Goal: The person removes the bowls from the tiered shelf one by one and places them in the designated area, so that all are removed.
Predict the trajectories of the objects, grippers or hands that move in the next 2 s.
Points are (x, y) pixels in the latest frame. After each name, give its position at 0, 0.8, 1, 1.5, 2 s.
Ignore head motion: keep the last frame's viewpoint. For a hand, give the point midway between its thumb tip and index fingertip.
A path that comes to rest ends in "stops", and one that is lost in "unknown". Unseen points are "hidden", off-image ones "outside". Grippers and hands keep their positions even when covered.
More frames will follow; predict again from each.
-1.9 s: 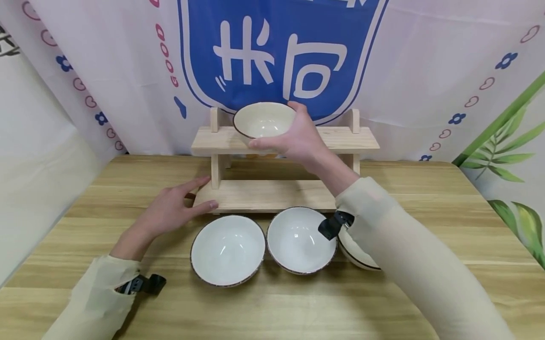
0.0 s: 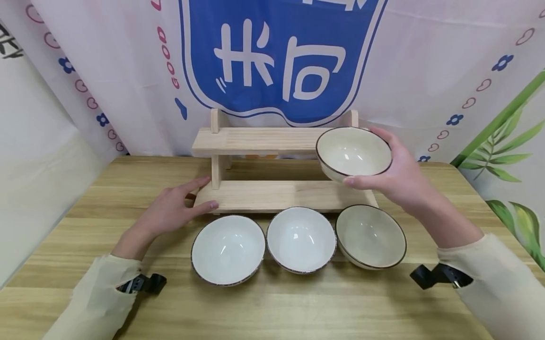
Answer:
cream bowl with brown rim: (353, 156) (412, 185) (421, 200) (431, 216) (432, 225)
right hand: (349, 152) (409, 184) (418, 197) (430, 213) (431, 223)

